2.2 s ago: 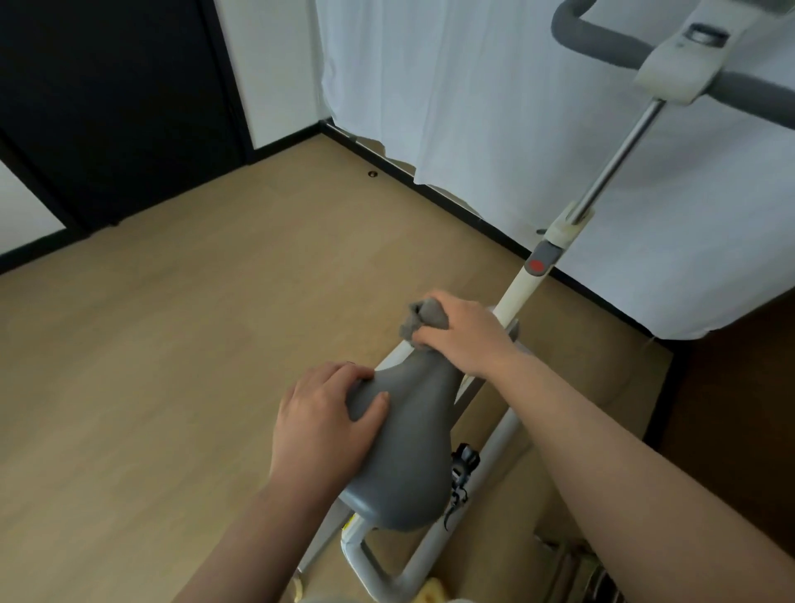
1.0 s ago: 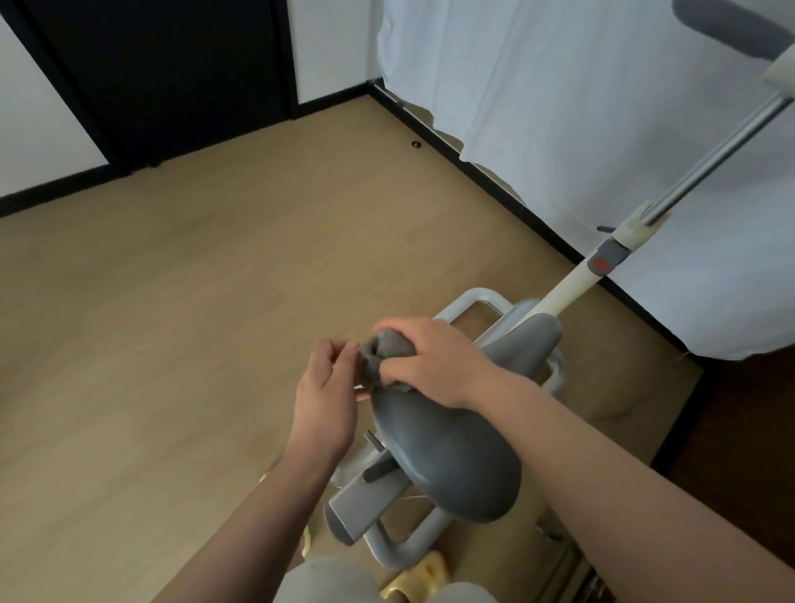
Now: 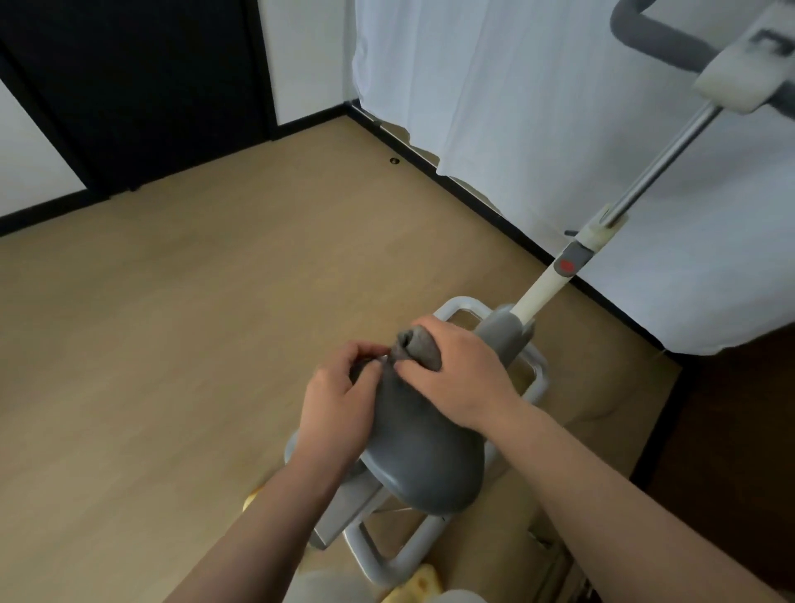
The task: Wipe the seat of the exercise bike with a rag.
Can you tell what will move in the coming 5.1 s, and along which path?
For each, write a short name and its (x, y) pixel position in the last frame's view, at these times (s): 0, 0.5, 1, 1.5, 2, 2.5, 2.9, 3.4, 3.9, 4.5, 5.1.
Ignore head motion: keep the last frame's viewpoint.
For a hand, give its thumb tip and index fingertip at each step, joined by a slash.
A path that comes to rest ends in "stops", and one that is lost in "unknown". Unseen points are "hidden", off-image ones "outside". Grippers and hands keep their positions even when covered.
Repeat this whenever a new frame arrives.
gray rag: (417, 348) (406, 349) (410, 335) (425, 334) (437, 331) (471, 312) (522, 299) (521, 304) (535, 325) (486, 333) (467, 356)
left hand: (374, 361)/(392, 352) (379, 358)/(386, 350) (387, 365)/(383, 354) (400, 357)/(401, 351) (422, 350)/(421, 348) (450, 344)/(457, 342) (448, 346)/(457, 343) (471, 348)/(483, 334) (473, 353)/(483, 335) (442, 362)/(453, 356) (429, 400)/(432, 384)
right hand: (395, 356)/(416, 351) (385, 348)/(400, 342) (387, 344)/(400, 339) (407, 333)/(424, 326) (420, 330)/(432, 318) (457, 309)/(468, 298) (495, 299)/(511, 288) (503, 306)/(516, 292) (517, 325)/(538, 312) (474, 335)/(489, 302) (453, 363)/(460, 338)

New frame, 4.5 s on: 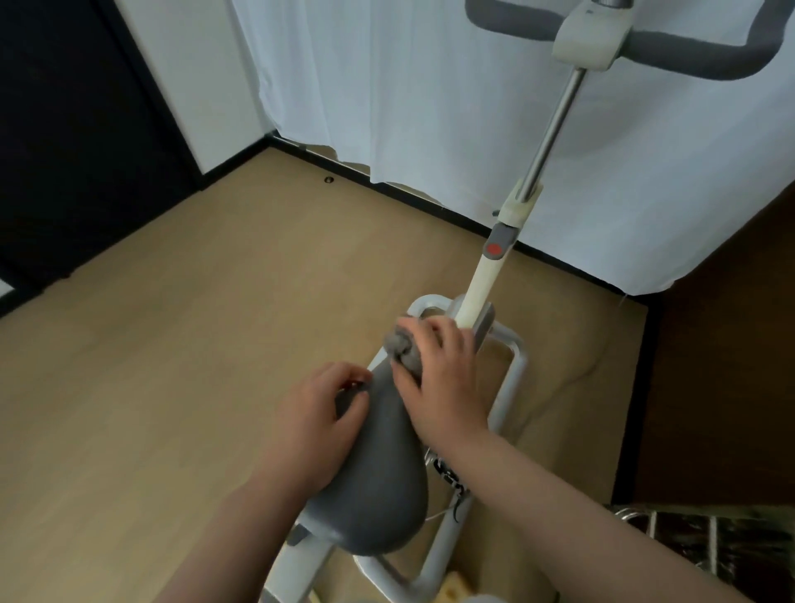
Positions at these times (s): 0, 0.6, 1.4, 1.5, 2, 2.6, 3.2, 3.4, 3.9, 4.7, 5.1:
gray rag: (404, 349) (385, 381) (377, 404) (400, 396) (393, 453) (368, 514) (421, 456) (429, 431) (434, 374) (440, 317) (383, 363)
left hand: (363, 393)/(373, 383) (348, 440)/(355, 419) (322, 420)/(340, 417) (326, 420)/(340, 416) (330, 436)/(347, 424) (334, 439)/(359, 434) (378, 413)/(396, 388) (379, 409)/(395, 385) (372, 397)/(387, 385) (362, 389)/(377, 386) (360, 396)/(370, 396)
right hand: (391, 355)/(399, 318) (369, 393)/(377, 362) (371, 407)/(375, 387) (389, 399)/(396, 378) (363, 453)/(391, 422) (344, 509)/(385, 481) (392, 449)/(420, 440) (402, 428)/(429, 422) (406, 376)/(438, 365) (417, 321)/(437, 307) (373, 373)/(378, 342)

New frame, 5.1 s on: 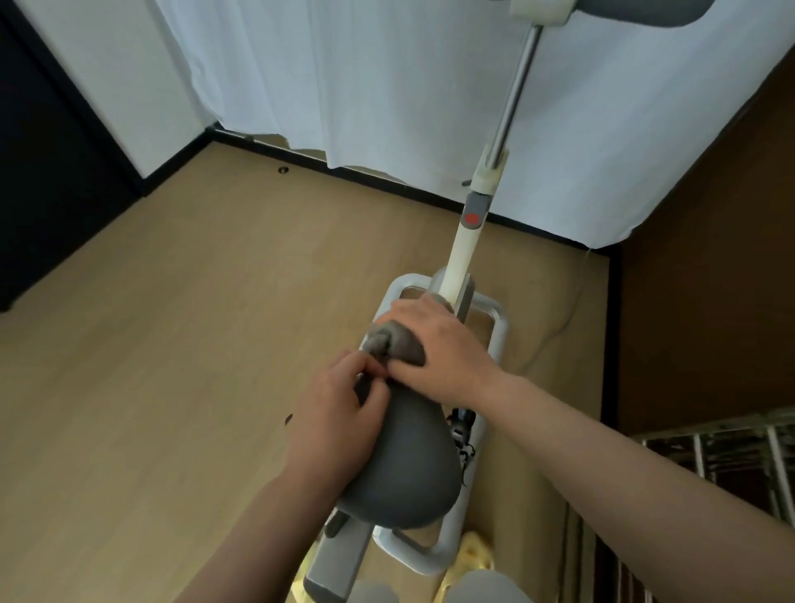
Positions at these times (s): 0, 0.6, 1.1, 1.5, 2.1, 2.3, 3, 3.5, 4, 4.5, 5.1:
gray rag: (394, 343) (383, 364) (347, 441) (360, 434) (381, 411) (400, 404) (321, 435) (297, 407) (308, 381) (298, 384) (297, 393)
left hand: (379, 378)/(389, 377) (351, 406)/(361, 391) (326, 424)/(333, 396) (296, 426)/(313, 399) (319, 429)/(330, 400) (331, 427)/(342, 393) (304, 412)/(327, 400) (272, 410)/(297, 414) (289, 433)/(288, 417) (284, 451)/(281, 429) (284, 466)/(279, 459)
right hand: (386, 354)/(384, 323) (373, 378)/(377, 332) (344, 457)/(345, 411) (342, 458)/(357, 410) (357, 419)/(385, 398) (372, 416)/(403, 395) (296, 448)/(318, 407) (274, 419)/(287, 402) (287, 401)/(309, 394) (290, 399)/(290, 402) (285, 414)/(282, 423)

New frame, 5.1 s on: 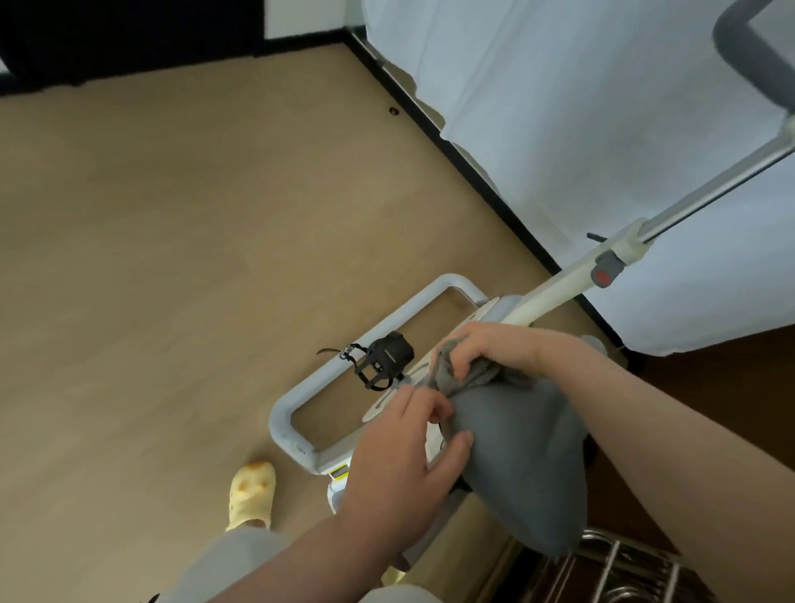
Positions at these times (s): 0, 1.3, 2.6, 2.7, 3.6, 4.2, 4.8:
gray rag: (470, 368) (594, 357) (621, 523) (629, 525) (618, 473) (609, 402) (611, 458)
left hand: (472, 440)/(457, 427) (551, 393)/(561, 381) (569, 453)/(572, 421) (576, 463)/(570, 424) (587, 469)/(575, 422) stops
right hand: (451, 381)/(436, 385) (577, 361)/(584, 332) (596, 506)/(632, 506) (609, 512)/(632, 505) (599, 476)/(616, 448) (601, 398)/(612, 380) (594, 459)/(607, 434)

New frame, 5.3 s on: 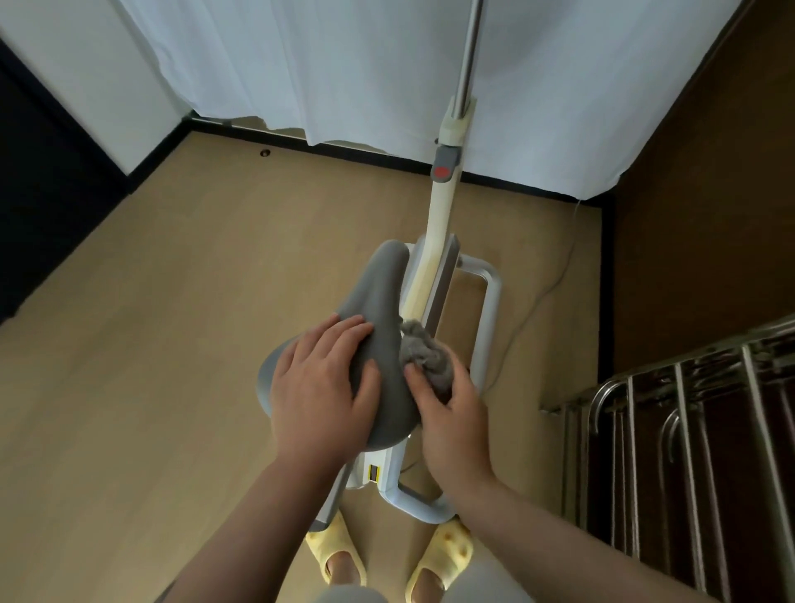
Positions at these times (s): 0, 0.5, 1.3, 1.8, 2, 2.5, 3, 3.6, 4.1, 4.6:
gray rag: (425, 357) (402, 246) (414, 398) (407, 425) (352, 454) (383, 449) (328, 449) (332, 449) (274, 429) (296, 444)
left hand: (366, 360)/(369, 328) (362, 361)/(367, 332) (348, 383)/(360, 343) (331, 404)/(370, 369) (330, 404)/(370, 369) (330, 405)/(372, 374) (298, 388)/(351, 379) (282, 372)/(329, 376) (291, 372)/(328, 377) (289, 359)/(325, 368)
right hand: (405, 365)/(414, 341) (387, 249)/(403, 233) (389, 402)/(408, 366) (400, 411)/(413, 414) (332, 442)/(387, 435) (366, 442)/(426, 435) (314, 435)/(371, 455) (320, 433)/(367, 475) (265, 408)/(306, 445) (293, 428)/(324, 456)

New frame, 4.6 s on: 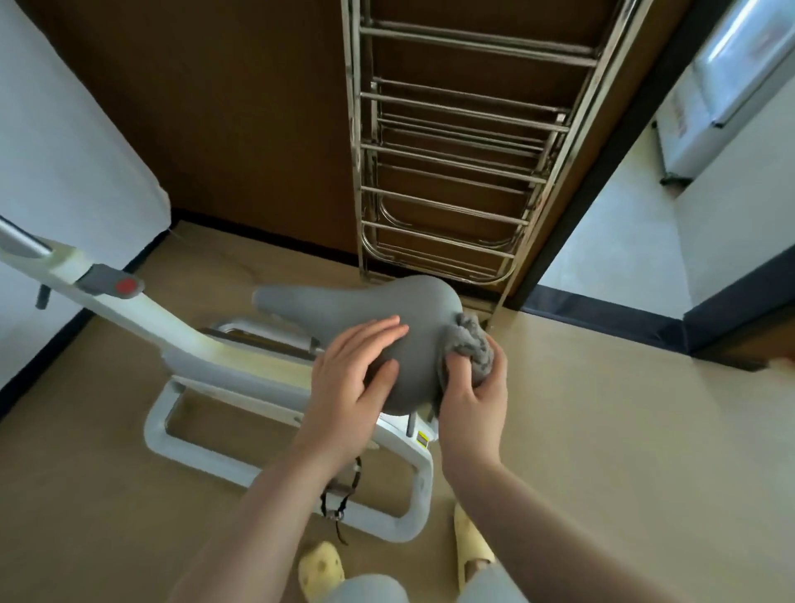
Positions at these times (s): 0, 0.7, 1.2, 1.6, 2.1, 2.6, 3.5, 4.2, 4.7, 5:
gray rag: (466, 349) (435, 379) (453, 324) (460, 306) (456, 282) (395, 271) (352, 339) (319, 332) (340, 397) (351, 415)
left hand: (395, 358)/(407, 321) (365, 359)/(396, 322) (383, 350)/(397, 314) (404, 323)/(396, 289) (400, 324)/(394, 291) (400, 327)/(367, 301) (420, 349)/(383, 372) (391, 354)/(376, 372) (394, 362)/(380, 385) (394, 368)/(380, 385)
right hand: (455, 351)/(474, 322) (416, 377)/(462, 356) (437, 326)/(471, 301) (445, 315)/(465, 279) (443, 280)/(438, 268) (386, 280)/(371, 268) (360, 339)/(329, 361) (335, 336)/(329, 363) (366, 390)/(368, 424) (363, 397)/(385, 436)

